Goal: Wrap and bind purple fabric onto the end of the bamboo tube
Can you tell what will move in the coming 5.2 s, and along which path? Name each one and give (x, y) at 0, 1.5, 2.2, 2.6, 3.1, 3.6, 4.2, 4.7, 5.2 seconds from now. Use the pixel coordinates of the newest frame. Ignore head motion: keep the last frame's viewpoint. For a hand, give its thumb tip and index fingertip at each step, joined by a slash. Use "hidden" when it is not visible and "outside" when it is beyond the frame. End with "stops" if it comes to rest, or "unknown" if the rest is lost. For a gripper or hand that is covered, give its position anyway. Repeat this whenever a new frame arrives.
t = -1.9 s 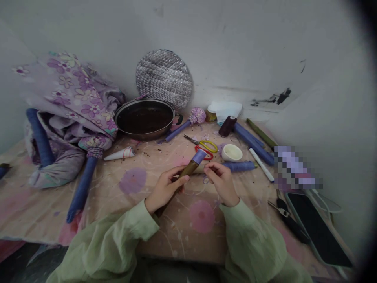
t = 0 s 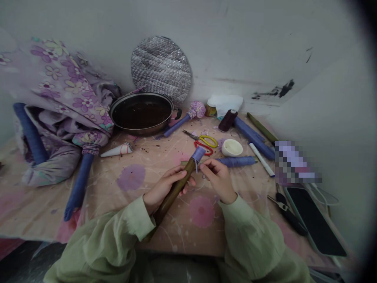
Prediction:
bamboo tube with purple fabric tip: (176, 189) (183, 187) (178, 176) (175, 187) (175, 189) (176, 185) (174, 187) (175, 188) (183, 177)
left hand: (188, 172)/(191, 173) (193, 179)/(192, 168) (187, 173)/(188, 163) (186, 172)/(189, 164) (191, 176)/(191, 166) (187, 172)/(192, 166) (186, 169)/(194, 177) (185, 175)/(196, 178) (195, 181)/(188, 169)
right hand: (200, 165)/(201, 171) (202, 164)/(201, 165) (205, 161)/(203, 161) (204, 162)/(206, 165) (203, 163)/(204, 167) (203, 164)/(203, 167) (203, 164)/(202, 167) (201, 164)/(199, 166) (202, 163)/(199, 162)

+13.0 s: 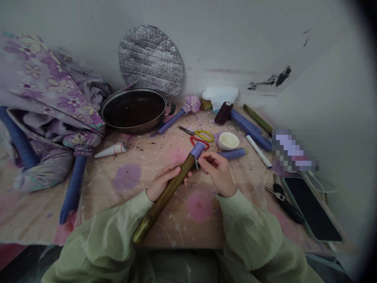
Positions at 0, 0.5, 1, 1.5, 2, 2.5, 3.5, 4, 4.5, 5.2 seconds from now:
bamboo tube with purple fabric tip: (172, 188) (175, 187) (171, 187) (171, 188) (173, 187) (173, 186) (175, 188) (170, 195) (179, 184) (177, 183)
bamboo spool wound with blue thread: (221, 156) (221, 156) (220, 156) (220, 155) (220, 156) (219, 156) (212, 159) (207, 161) (216, 157) (220, 155)
left hand: (183, 169)/(191, 165) (182, 170)/(190, 165) (181, 173)/(186, 167) (180, 171)/(189, 168) (181, 170)/(189, 167) (181, 171)/(188, 166) (178, 168)/(187, 169) (181, 165)/(185, 185) (192, 182)/(188, 172) (186, 174)/(188, 169)
right hand: (199, 159)/(200, 162) (198, 159)/(200, 162) (197, 160)/(199, 162) (198, 160)/(199, 163) (197, 160)/(198, 163) (197, 159)/(199, 164) (191, 163)/(189, 156) (185, 171)/(187, 172) (195, 160)/(196, 162) (199, 158)/(200, 161)

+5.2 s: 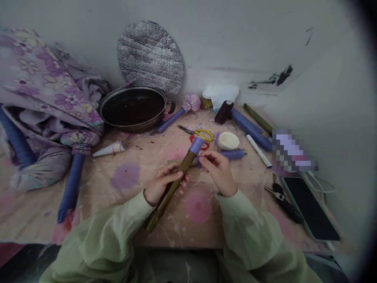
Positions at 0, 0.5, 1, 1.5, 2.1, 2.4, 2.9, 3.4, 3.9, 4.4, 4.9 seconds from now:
bamboo tube with purple fabric tip: (176, 182) (173, 183) (172, 185) (171, 189) (175, 182) (174, 182) (174, 184) stops
left hand: (185, 173)/(188, 168) (179, 169)/(189, 170) (178, 169)/(191, 174) (179, 172)/(195, 182) (186, 175)/(183, 161) (185, 173)/(183, 162) (184, 173)/(185, 162) (182, 172)/(189, 166) (182, 171)/(189, 168) (181, 172)/(193, 172) (186, 178)/(189, 171)

